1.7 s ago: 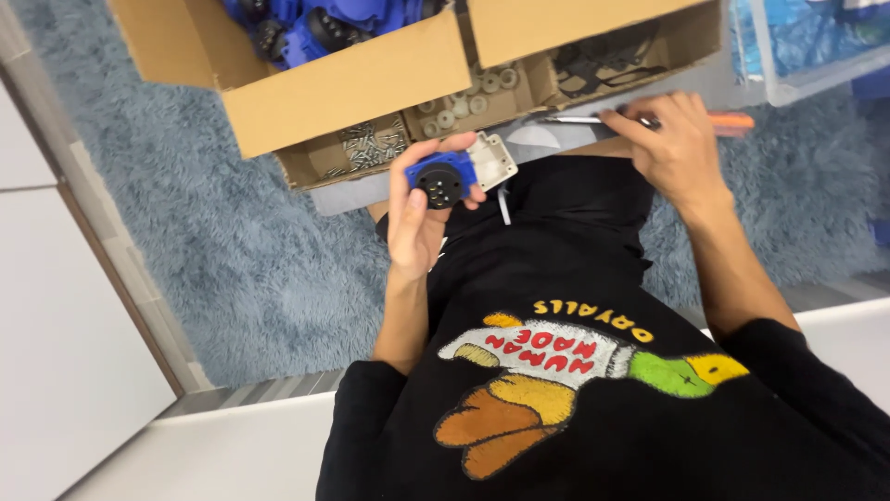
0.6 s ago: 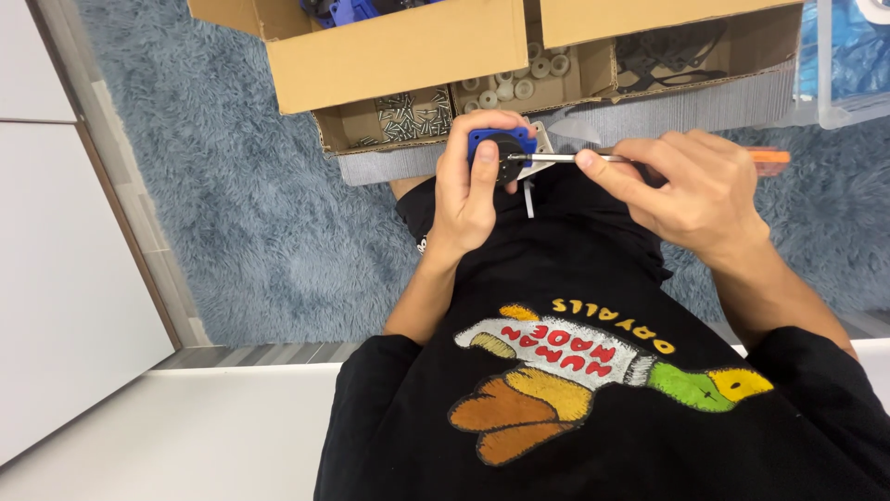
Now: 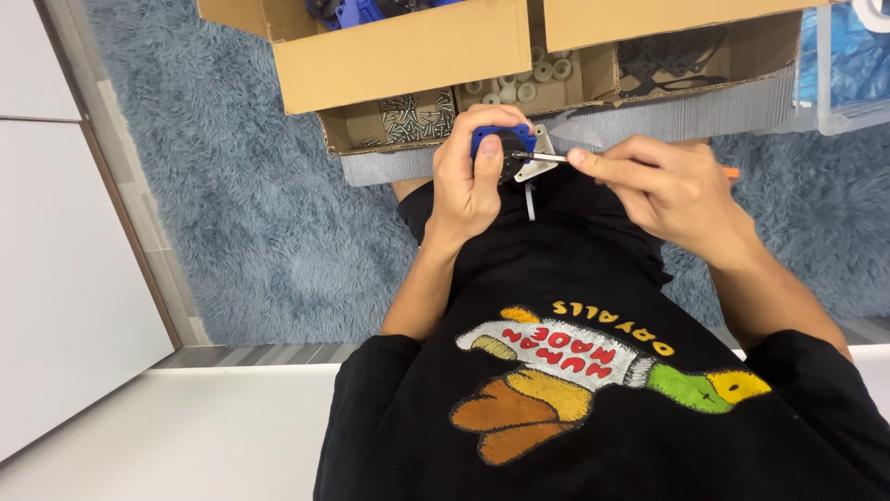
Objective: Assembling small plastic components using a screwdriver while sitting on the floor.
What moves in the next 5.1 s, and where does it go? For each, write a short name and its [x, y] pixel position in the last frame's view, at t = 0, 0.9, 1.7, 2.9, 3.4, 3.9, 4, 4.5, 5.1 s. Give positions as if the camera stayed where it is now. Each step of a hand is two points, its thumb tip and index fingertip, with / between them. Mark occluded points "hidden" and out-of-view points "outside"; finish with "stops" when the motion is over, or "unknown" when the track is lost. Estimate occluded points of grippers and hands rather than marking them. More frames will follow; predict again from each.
blue and black plastic socket with flip lid: [505, 147] [501, 143] [509, 138] [514, 136] [514, 137] [512, 137] [513, 139] [493, 136] [498, 130]
orange-handled screwdriver: [629, 164] [630, 163] [616, 175] [575, 179] [627, 174] [646, 169] [628, 182] [636, 168] [628, 165]
left hand: [492, 139]/[513, 122] [485, 135]/[508, 115] [495, 128]/[519, 111] [491, 119]/[521, 109] [485, 116]/[518, 107] [486, 111]/[519, 108] [491, 117]/[521, 114] [469, 119]/[488, 107] [473, 105]/[491, 101]
right hand: [603, 163]/[577, 157] [597, 156]/[569, 156] [590, 171]/[570, 160] [572, 185]/[551, 173] [587, 179]/[555, 164] [611, 166]/[568, 157] [592, 184]/[561, 167] [608, 173]/[581, 148] [596, 167]/[563, 145]

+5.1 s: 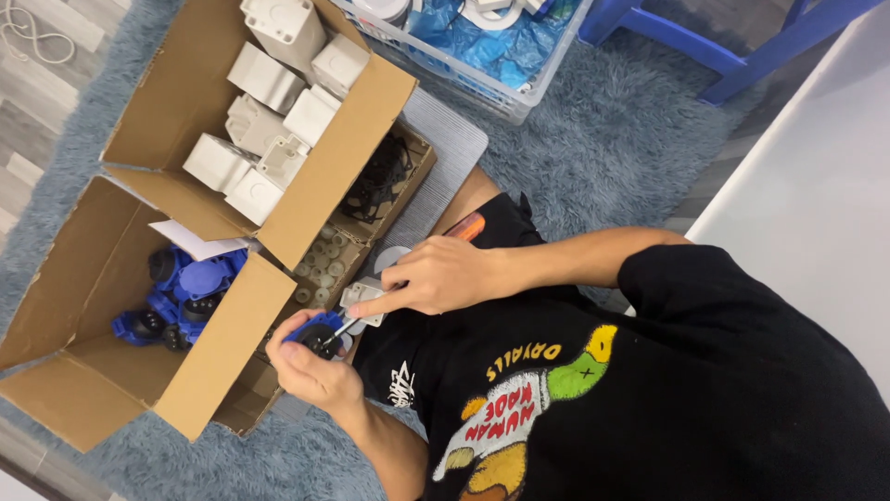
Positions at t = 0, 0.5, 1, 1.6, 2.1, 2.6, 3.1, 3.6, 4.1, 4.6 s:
blue and black plastic socket with flip lid: [317, 335] [289, 353] [318, 349] [359, 340] [368, 321] [354, 322] [323, 332] [336, 315] [322, 328] [329, 319]
orange-handled screwdriver: [406, 278] [399, 281] [392, 325] [394, 330] [397, 241] [397, 315] [386, 301] [404, 304] [395, 327] [389, 310]
left hand: [280, 347]/[301, 322] [262, 376]/[253, 350] [329, 360]/[302, 342] [324, 345]/[342, 315] [324, 328]/[360, 301] [324, 330]/[349, 297] [354, 330]/[303, 313] [372, 327]/[296, 298] [354, 329]/[297, 311] [363, 316]/[320, 324]
right hand: [388, 299]/[353, 312] [380, 306]/[350, 302] [371, 360]/[332, 319] [373, 367]/[330, 328] [372, 257]/[372, 274] [370, 342]/[336, 303] [380, 327]/[335, 276] [370, 307]/[337, 285] [350, 335]/[313, 311] [345, 341]/[312, 300]

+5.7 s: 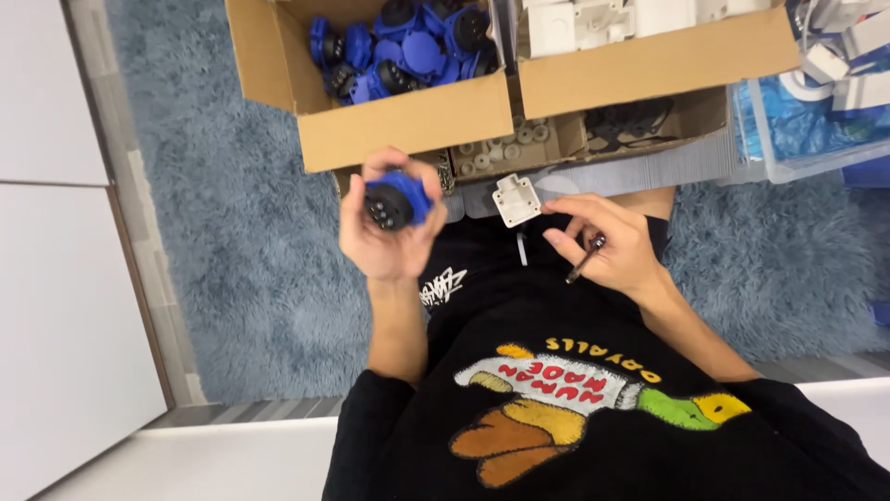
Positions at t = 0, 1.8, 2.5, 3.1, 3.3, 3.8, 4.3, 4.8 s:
orange-handled screwdriver: [594, 248] [543, 254] [556, 231] [624, 222] [655, 200] [661, 181] [659, 163] [670, 157]
white plastic socket housing: [516, 200] [520, 203] [530, 210] [529, 217] [519, 216] [527, 221] [530, 218] [537, 212]
right hand: [549, 230]/[548, 207] [530, 229]/[530, 209] [533, 236]/[542, 175] [619, 238]/[611, 180] [648, 211]/[653, 194] [639, 171]/[633, 177] [640, 175]/[632, 174] [569, 210]/[571, 215]

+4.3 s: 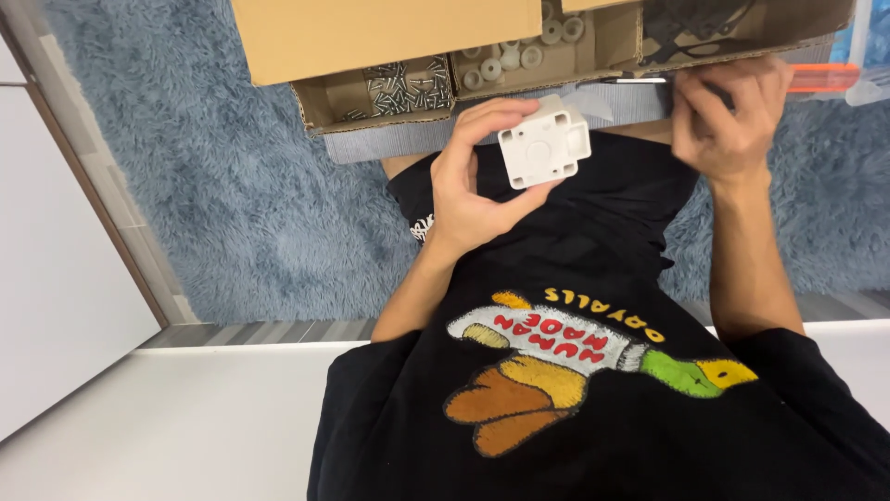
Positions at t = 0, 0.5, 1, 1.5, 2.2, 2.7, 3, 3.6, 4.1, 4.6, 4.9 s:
orange-handled screwdriver: [737, 79] [761, 83] stops
white plastic socket housing: [544, 145] [555, 136] [563, 133] [556, 148] [554, 141] [558, 137] [556, 136] [566, 148] [562, 143] [564, 138] [561, 135]
small thin gray scraping piece: hidden hidden [669, 119] [624, 112] [552, 100] [553, 92] [553, 92] [584, 99] [566, 101] [562, 99] [561, 93]
left hand: [558, 179]/[518, 123] [573, 177]/[531, 98] [581, 174]/[548, 97] [576, 189]/[556, 100] [583, 171]/[556, 93] [589, 170]/[555, 87] [586, 169]/[552, 86] [598, 184]/[573, 93] [595, 179]/[566, 89] stops
right hand: [689, 88]/[679, 87] [590, 131]/[592, 138] [678, 111]/[669, 108] [575, 104]/[571, 97] [580, 93]/[573, 78] [580, 86]/[574, 72] [577, 84]/[572, 70] [613, 93]/[603, 78] [591, 93]/[584, 82] [588, 91]/[580, 79] [586, 86]/[577, 76]

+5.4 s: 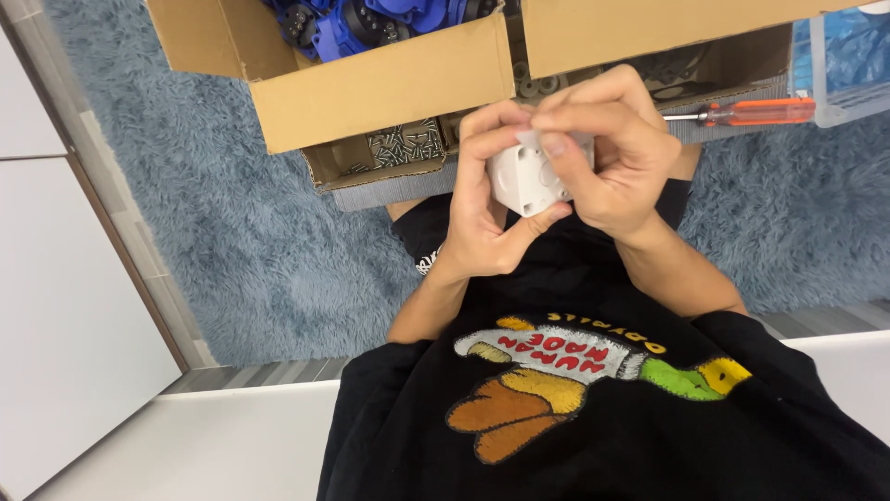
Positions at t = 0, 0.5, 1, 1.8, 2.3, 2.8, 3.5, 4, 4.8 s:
white plastic socket housing: [531, 175] [529, 173] [529, 170] [509, 164] [510, 171] [519, 173] [510, 170] [510, 172] [507, 165]
small thin gray scraping piece: [528, 138] [526, 134] [528, 130] [553, 173] [561, 142] [536, 131] [523, 131] [520, 132] [515, 124]
left hand: [563, 210]/[526, 134] [559, 208]/[522, 131] [559, 206]/[522, 128] [534, 212]/[491, 127] [552, 214]/[497, 131] [560, 208]/[512, 134] [549, 202]/[500, 134] [555, 200]/[501, 130] [558, 191]/[500, 124]
right hand: [546, 134]/[542, 125] [545, 135]/[542, 123] [544, 130]/[541, 121] [573, 168]/[577, 157] [569, 137]/[580, 127] [554, 124]/[549, 124] [544, 122]/[537, 122] [539, 124]/[536, 118] [534, 115]/[529, 109]

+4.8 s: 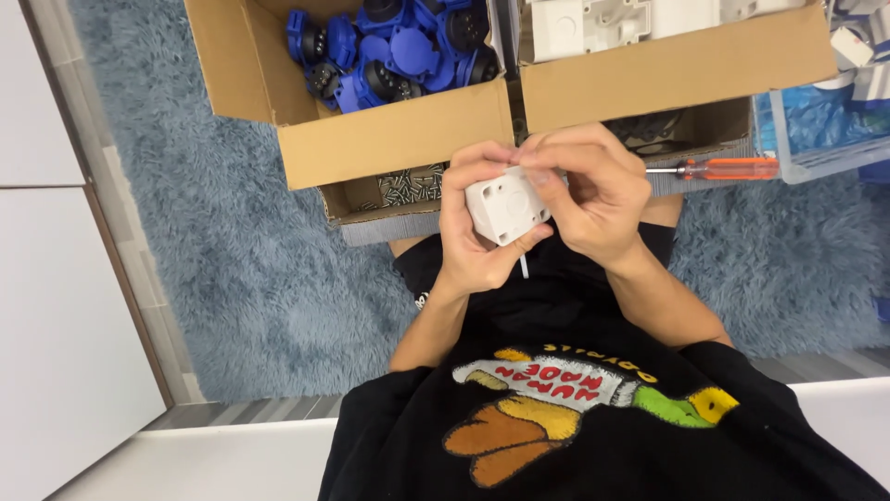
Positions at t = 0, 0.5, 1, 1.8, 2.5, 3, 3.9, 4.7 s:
white plastic socket housing: [509, 205] [508, 198] [505, 197] [531, 202] outside hidden hidden hidden
small thin gray scraping piece: [516, 170] [515, 162] [514, 161] [575, 173] hidden hidden hidden hidden
left hand: [553, 229]/[503, 169] [551, 223]/[502, 165] [549, 221]/[499, 161] [566, 241]/[526, 157] [717, 57]/outside unknown
right hand: [533, 162]/[528, 157] [531, 158]/[527, 152] [529, 157]/[525, 151] [588, 168]/[590, 165] [537, 203]/[528, 197] [533, 195]/[522, 190] [527, 207]/[522, 200] unknown

